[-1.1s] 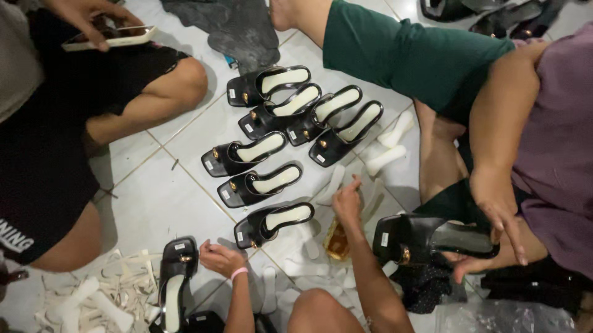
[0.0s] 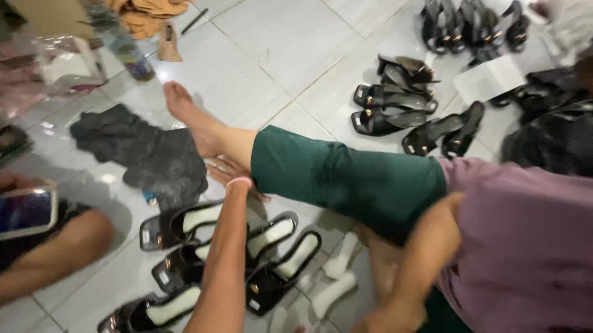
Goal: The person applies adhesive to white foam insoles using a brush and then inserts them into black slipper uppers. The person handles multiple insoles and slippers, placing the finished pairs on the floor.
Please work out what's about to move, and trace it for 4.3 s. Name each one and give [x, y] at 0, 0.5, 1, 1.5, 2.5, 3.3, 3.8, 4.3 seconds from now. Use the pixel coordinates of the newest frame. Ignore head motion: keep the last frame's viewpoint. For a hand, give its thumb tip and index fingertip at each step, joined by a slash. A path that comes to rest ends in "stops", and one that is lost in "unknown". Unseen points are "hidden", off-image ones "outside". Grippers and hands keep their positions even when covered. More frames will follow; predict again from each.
black heeled slipper with gold buckle: [394, 97] [394, 97] [345, 88] [336, 79] [329, 84] [318, 95] [343, 188] hidden
black heeled slipper with gold buckle: [387, 122] [387, 122] [387, 122] [387, 122] [387, 122] [355, 144] [374, 172] hidden
black heeled slipper with gold buckle: [432, 134] [432, 134] [432, 134] [431, 127] [270, 111] [287, 104] [297, 220] hidden
left hand: [256, 183]/[220, 151] [280, 180]/[227, 147] [295, 157]/[269, 161] [277, 183]/[242, 166] [281, 186]/[243, 161] [268, 201]/[224, 160] [267, 207]/[224, 162] outside/[142, 321]
right hand: [343, 272]/[357, 260] [358, 94]/[366, 95] [345, 53]/[368, 36] [417, 93]/[438, 75] [302, 80]/[327, 80] [306, 96]/[314, 90] [317, 185]/[319, 183] [312, 210]/[312, 199]

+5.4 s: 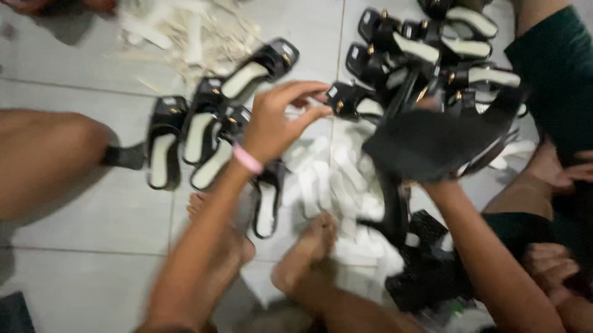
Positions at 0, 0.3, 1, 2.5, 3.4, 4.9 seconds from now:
black heeled slipper with gold buckle: [440, 143] [413, 181] [383, 248] [440, 252] [376, 192] [356, 302]
black heeled slipper with gold buckle: [394, 199] [385, 247] hidden [376, 227] [327, 241] [306, 208]
left hand: [321, 105]/[323, 88] [149, 231]/[142, 211] [202, 266]/[170, 240] [286, 251]/[288, 232] [350, 251]/[330, 212] [290, 198]/[319, 220]
right hand: [403, 122]/[415, 110] [384, 207]/[395, 192] [234, 245]/[238, 233] [400, 208]/[388, 198] [345, 210]/[360, 189] [382, 257]/[389, 249]

